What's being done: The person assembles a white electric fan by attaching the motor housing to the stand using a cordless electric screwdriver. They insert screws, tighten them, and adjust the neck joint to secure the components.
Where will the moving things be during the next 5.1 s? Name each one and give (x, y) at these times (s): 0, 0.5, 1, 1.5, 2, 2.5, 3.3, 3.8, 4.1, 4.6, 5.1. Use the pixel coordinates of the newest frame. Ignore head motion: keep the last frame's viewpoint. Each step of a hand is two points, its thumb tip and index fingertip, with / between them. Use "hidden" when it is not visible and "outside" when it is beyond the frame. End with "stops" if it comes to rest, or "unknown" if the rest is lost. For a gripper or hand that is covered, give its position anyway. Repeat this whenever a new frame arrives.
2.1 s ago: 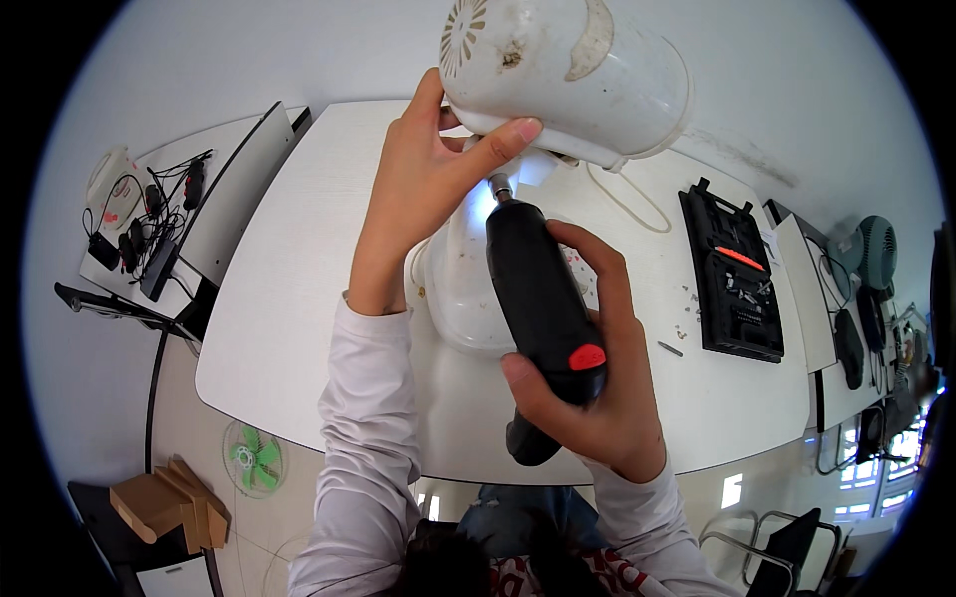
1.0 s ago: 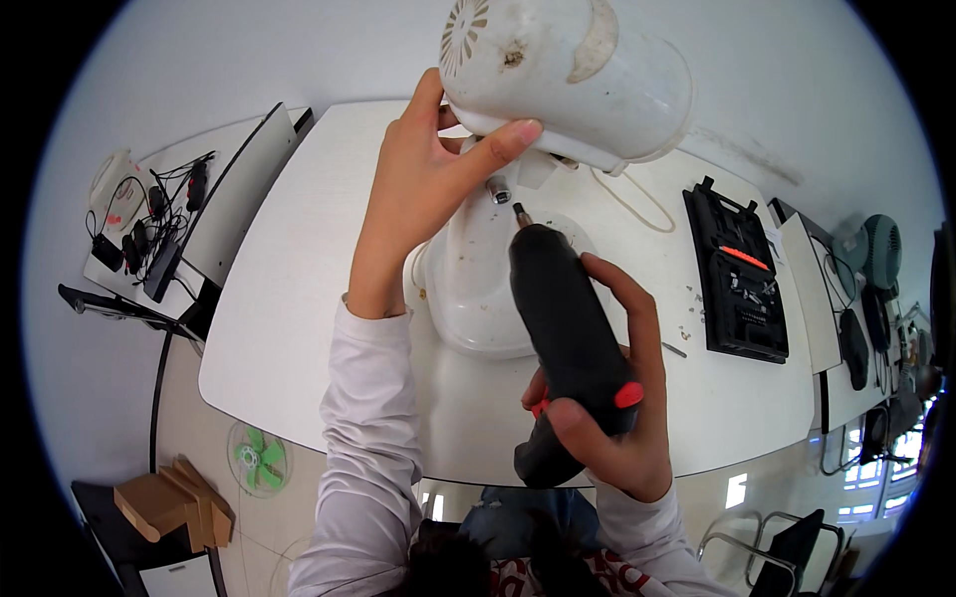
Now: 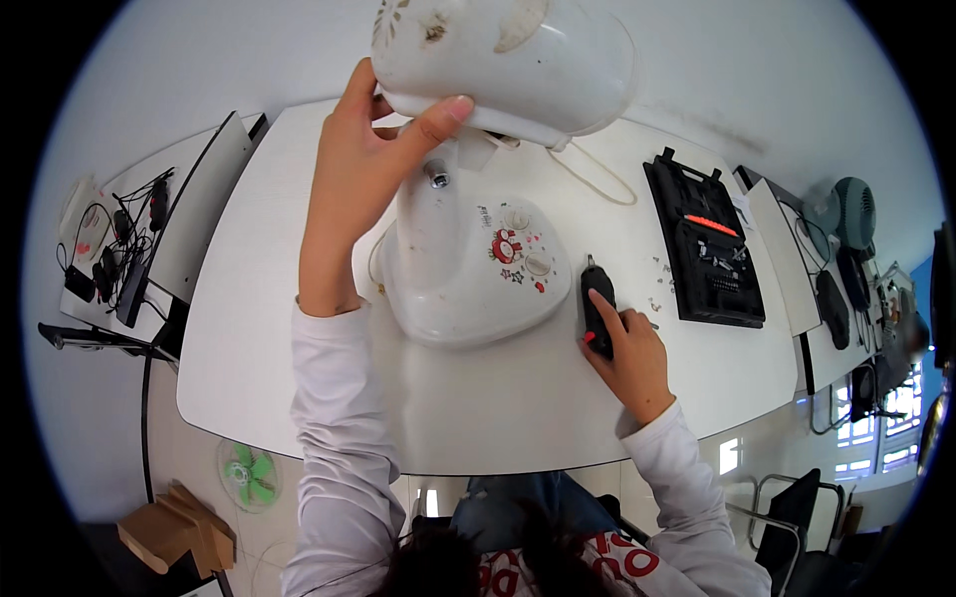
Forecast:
white fan motor housing: (502, 60) (504, 63) (515, 63) (520, 71) (534, 65) (537, 71) (524, 65) (501, 37) (440, 34) (497, 39) (421, 37)
small chrome socket: (438, 176) (438, 176) (457, 203) (667, 287) (644, 265) (618, 235) stops
left hand: (470, 102)/(427, 65) (470, 102)/(428, 71) (486, 103)/(438, 78) (491, 107)/(438, 75) (477, 100)/(437, 99) (482, 136)/(434, 94) (450, 184)/(419, 126) (457, 185)/(431, 132) (457, 181)/(427, 130) (454, 181)/(427, 131) (445, 182)/(417, 129)
right hand: (588, 346)/(598, 295) (451, 245)/(493, 219) (456, 216)/(479, 217) (662, 292)/(667, 289) (643, 259)/(648, 256) (615, 242)/(623, 233) (544, 142)/(552, 98) (544, 119)/(555, 45) (501, 94)/outside (539, 120)/(541, 71) (492, 92)/outside

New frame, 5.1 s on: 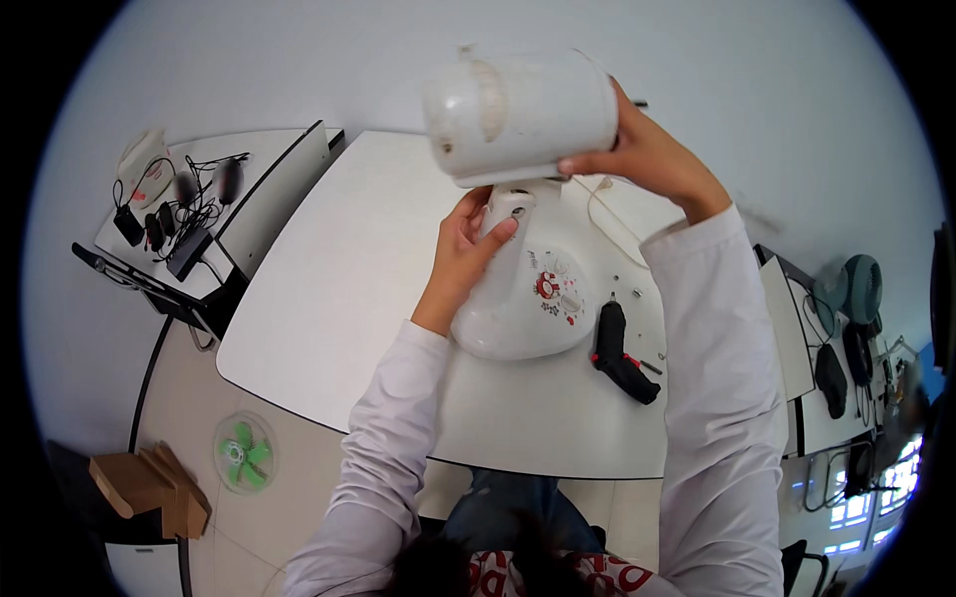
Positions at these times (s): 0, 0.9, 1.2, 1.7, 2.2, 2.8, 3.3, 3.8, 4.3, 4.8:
white fan motor housing: (520, 115) (511, 112) (511, 114) (514, 109) (484, 107) (481, 115) (459, 109) (520, 134) stops
white fan stand with cartoon-printed base: (515, 291) (515, 290) (515, 292) (512, 292) (492, 301) stops
small metal fastener: (615, 278) (615, 278) (615, 278) (615, 278) (615, 278) (619, 276) (587, 262) (520, 234) (517, 210) (516, 210)
left hand: (516, 222)/(496, 179) (513, 178)/(513, 162) (506, 170)/(510, 158) (501, 165)/(505, 152) (489, 166)/(486, 154) (487, 168)/(478, 152) (445, 166)/(438, 150) (511, 172)/(519, 165) (517, 170)/(526, 177) (517, 169)/(525, 176)
right hand: (563, 166)/(569, 83) (556, 166)/(573, 83) (554, 168)/(583, 84) (576, 185)/(612, 101) (515, 265)/(558, 221) (618, 283)/(619, 273) (612, 268)/(614, 267) (521, 244)/(536, 230) (513, 218)/(529, 212) (514, 217)/(533, 211)

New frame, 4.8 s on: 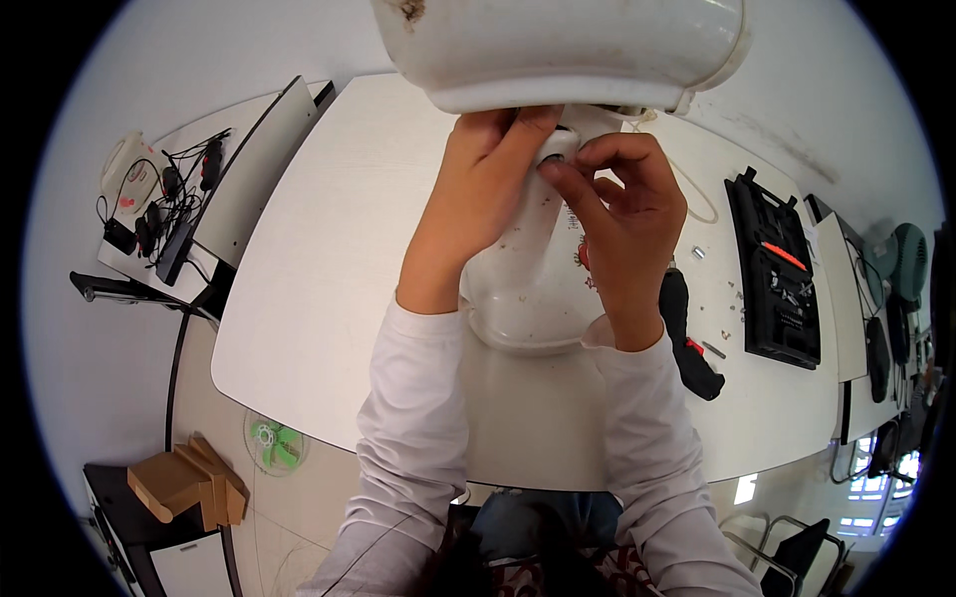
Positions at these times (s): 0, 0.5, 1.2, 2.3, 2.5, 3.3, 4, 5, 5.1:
black and red cordless screwdriver: (680, 337) (680, 337) (680, 337) (680, 337) (680, 337) (680, 337) (670, 328) (604, 312) (606, 308)
white fan motor housing: (560, 43) (572, 43) (565, 45) (557, 51) (558, 51) (550, 51) (538, 28) (548, 39) (551, 40)
left hand: (549, 93)/(562, 105) (552, 96)/(561, 110) (559, 95)/(570, 84) (551, 95)/(567, 87) (552, 95)/(567, 88) (551, 96)/(561, 81) (538, 93)/(538, 75) (545, 95)/(549, 74) (547, 95)/(551, 75)
right hand: (550, 170)/(579, 160) (564, 178)/(568, 164) (555, 178)/(566, 166) (553, 182)/(557, 167) (554, 184)/(560, 172) (552, 180)/(560, 175) (677, 385)/(697, 329) (571, 399)/(606, 357) (570, 395)/(604, 353)

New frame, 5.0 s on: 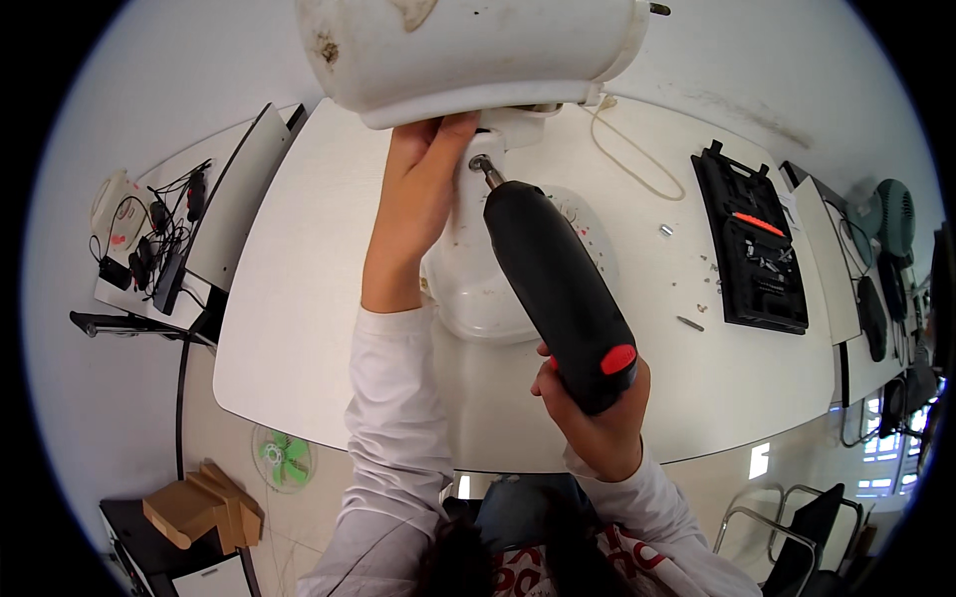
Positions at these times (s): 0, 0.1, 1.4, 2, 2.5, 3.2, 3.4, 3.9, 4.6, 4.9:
black and red cordless screwdriver: (560, 296) (561, 292) (550, 292) (659, 384) (654, 352) (649, 359) stops
white fan motor housing: (471, 51) (473, 51) (475, 51) (430, 35) (424, 38) (416, 33) (402, 35) (412, 45) (406, 53) (412, 56)
small chrome socket: (666, 230) (666, 230) (666, 230) (666, 230) (666, 230) (667, 229) (663, 224) (654, 263) (650, 274) (652, 277)
left hand: (470, 103)/(479, 82) (471, 103)/(480, 82) (474, 105)/(486, 85) (438, 105)/(435, 85) (435, 96)/(428, 83) (415, 106)/(415, 93) (407, 113)/(401, 97) (418, 105)/(417, 94) (416, 108)/(416, 87) (425, 104)/(425, 82)
right hand: (533, 380)/(564, 338) (532, 376)/(562, 334) (512, 392)/(552, 330) (632, 447)/(657, 400) (652, 392)/(677, 362) (664, 236)/(675, 228) (658, 233)/(666, 227) (660, 271)/(641, 260) (659, 278)/(639, 268) (657, 277)/(644, 272)

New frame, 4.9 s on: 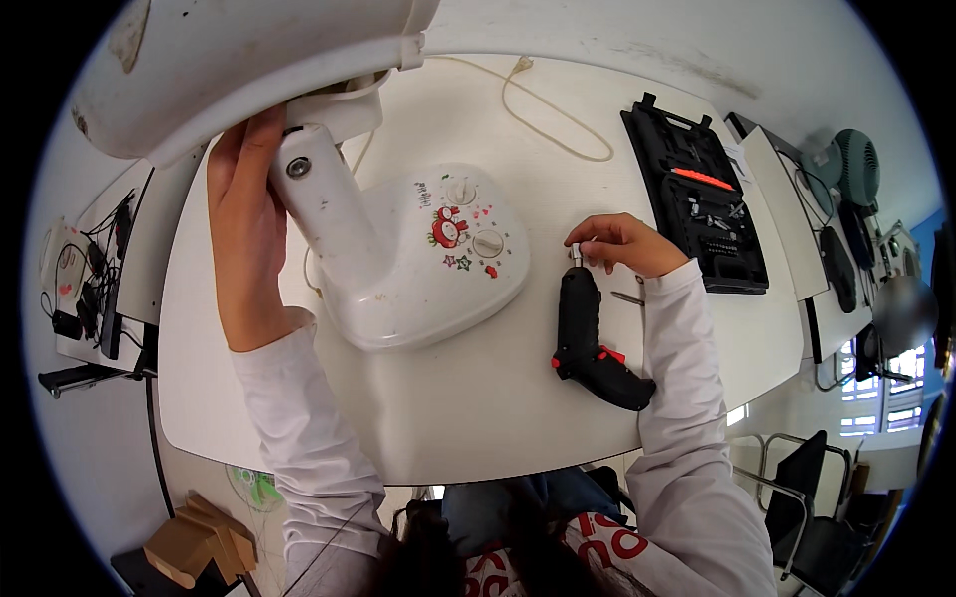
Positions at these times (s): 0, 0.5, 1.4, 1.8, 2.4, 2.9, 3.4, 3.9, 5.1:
black and red cordless screwdriver: (583, 343) (583, 343) (583, 343) (583, 346) (581, 350) (580, 352) (579, 354) (575, 369) (575, 369)
white fan motor housing: (248, 60) (249, 62) (247, 64) (277, 57) (282, 49) (287, 42) (285, 41) (298, 27) (325, 4)
small chrome socket: (577, 251) (588, 225) (573, 246) (566, 254) (558, 264) (576, 264) (575, 266) (552, 272) (552, 272)
left hand: (261, 110)/(274, 82) (261, 109)/(278, 83) (269, 108)/(281, 81) (275, 112)/(295, 83) unknown
right hand: (584, 250)/(570, 245) (597, 223)/(585, 218) (584, 244)/(571, 242) (593, 340)/(575, 239) (592, 354)/(581, 250) (589, 348)/(576, 242) (590, 331)/(582, 237) (606, 352)/(617, 270) (346, 175)/(340, 162)

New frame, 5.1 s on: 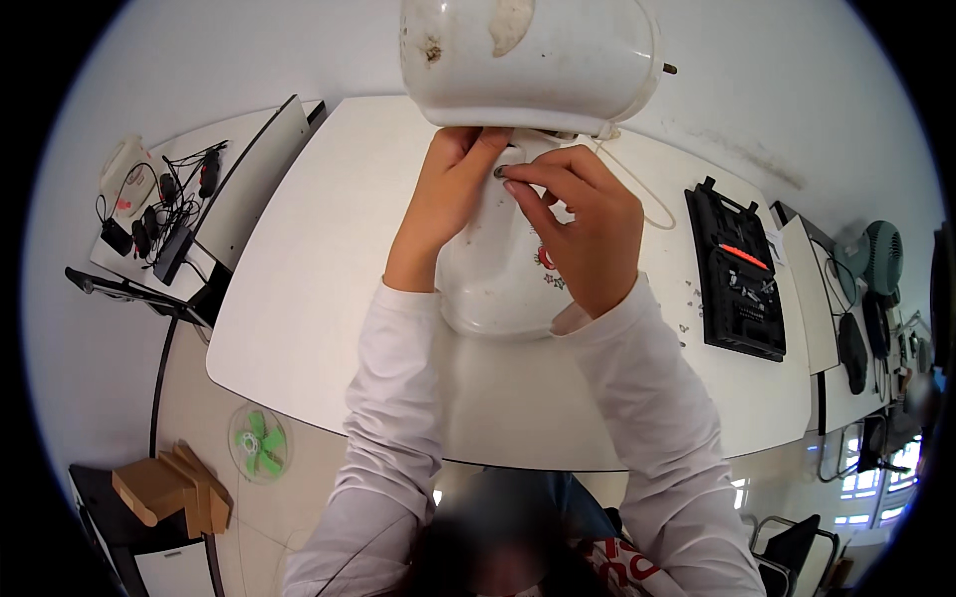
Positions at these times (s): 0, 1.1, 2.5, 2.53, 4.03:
white fan motor housing: (529, 60) (561, 68) (570, 73) (573, 72) (582, 89)
small metal fastener: (500, 172) (501, 168) (521, 193) (540, 196) hidden
left hand: (502, 121)/(519, 123) (509, 119)/(525, 124) (510, 127)/(519, 133) (510, 127)/(519, 133) (453, 99)/(492, 106)
right hand: (519, 187)/(521, 177) (507, 180)/(518, 181) (513, 198)/(527, 187) (530, 199)/(548, 189) (640, 168)/(638, 158)

